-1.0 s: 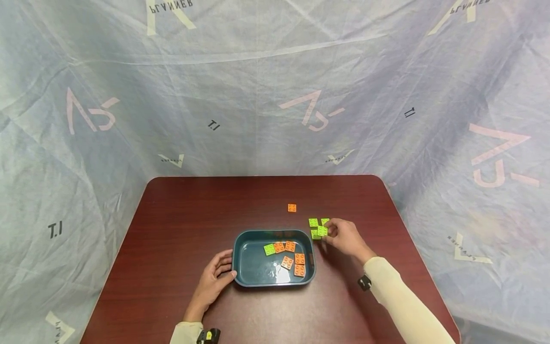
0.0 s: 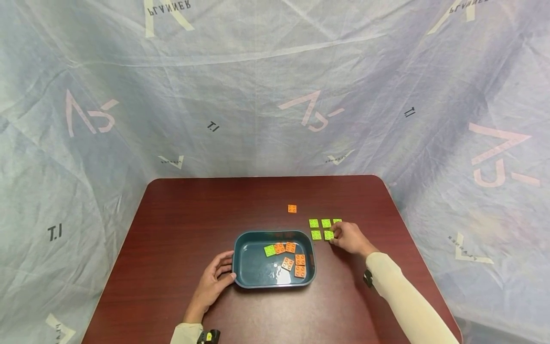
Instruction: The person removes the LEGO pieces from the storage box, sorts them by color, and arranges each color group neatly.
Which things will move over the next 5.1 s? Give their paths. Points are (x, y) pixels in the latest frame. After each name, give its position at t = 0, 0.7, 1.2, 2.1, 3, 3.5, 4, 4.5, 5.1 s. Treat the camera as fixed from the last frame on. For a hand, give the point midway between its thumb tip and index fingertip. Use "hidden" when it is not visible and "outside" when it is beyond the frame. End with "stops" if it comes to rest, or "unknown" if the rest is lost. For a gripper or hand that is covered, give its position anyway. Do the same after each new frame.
right hand: (331, 237) (332, 237) (331, 236) (318, 231) (289, 241) (271, 247) (267, 250) stops

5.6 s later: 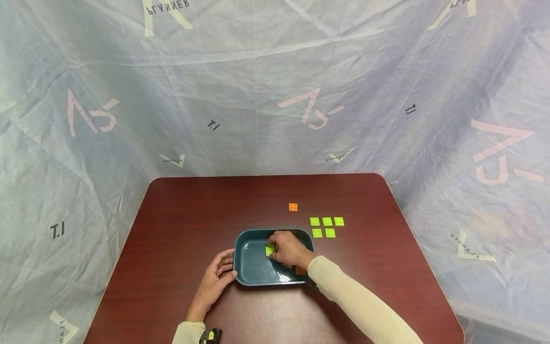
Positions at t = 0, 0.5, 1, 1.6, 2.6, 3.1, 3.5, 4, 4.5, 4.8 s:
lime green square LEGO piece: (270, 250) (270, 252) (268, 251) (269, 249) (288, 239) (305, 235) (318, 232) (333, 233) (342, 234) (342, 234)
right hand: (268, 252) (268, 254) (266, 255) (267, 253) (287, 242) (304, 238) (318, 235) (331, 236) (341, 238) (342, 237)

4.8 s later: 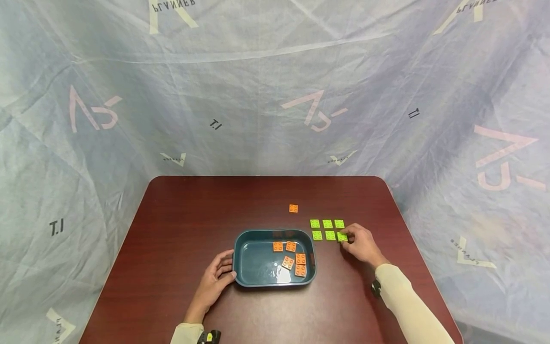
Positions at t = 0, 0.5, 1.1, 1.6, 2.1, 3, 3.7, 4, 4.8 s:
right hand: (342, 239) (342, 238) (344, 236) (339, 233) (317, 232) (280, 247) (277, 247) (276, 250) (272, 251)

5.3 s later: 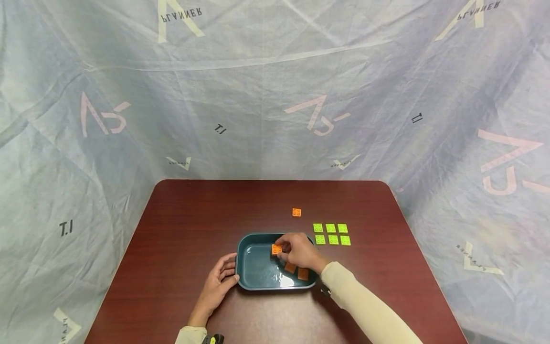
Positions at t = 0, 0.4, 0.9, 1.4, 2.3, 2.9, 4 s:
orange square LEGO piece: (277, 249) (281, 243) (286, 235) (290, 224) (304, 214) stops
right hand: (277, 252) (282, 246) (287, 237) (291, 226) (305, 214) stops

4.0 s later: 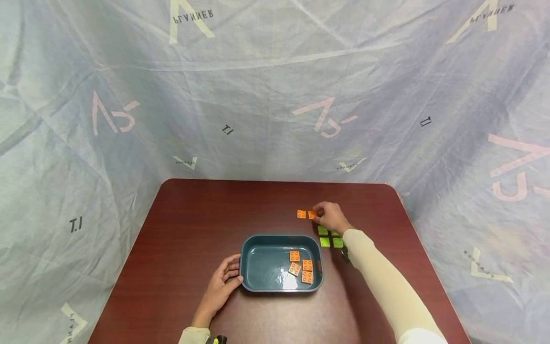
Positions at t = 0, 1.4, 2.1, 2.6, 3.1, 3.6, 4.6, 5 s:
orange square LEGO piece: (295, 256) (295, 256) (294, 256) (294, 256) (293, 256) (292, 256) (290, 249) (289, 239)
right hand: (314, 215) (294, 243) (291, 255) (292, 255) (290, 256) (290, 258) (287, 250) (286, 240)

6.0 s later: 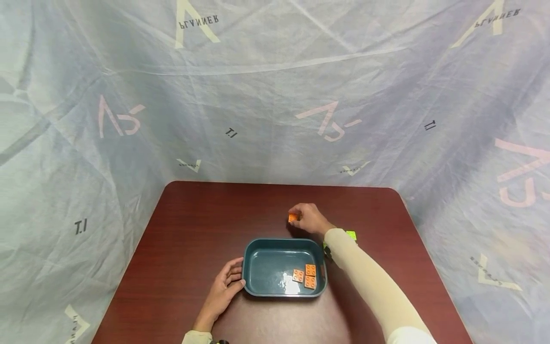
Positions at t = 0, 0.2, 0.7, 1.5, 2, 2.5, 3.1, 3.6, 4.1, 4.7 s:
right hand: (291, 218) (291, 218) (290, 218) (290, 217) (295, 216) (298, 226) (294, 254) (293, 273) (294, 278) (296, 281)

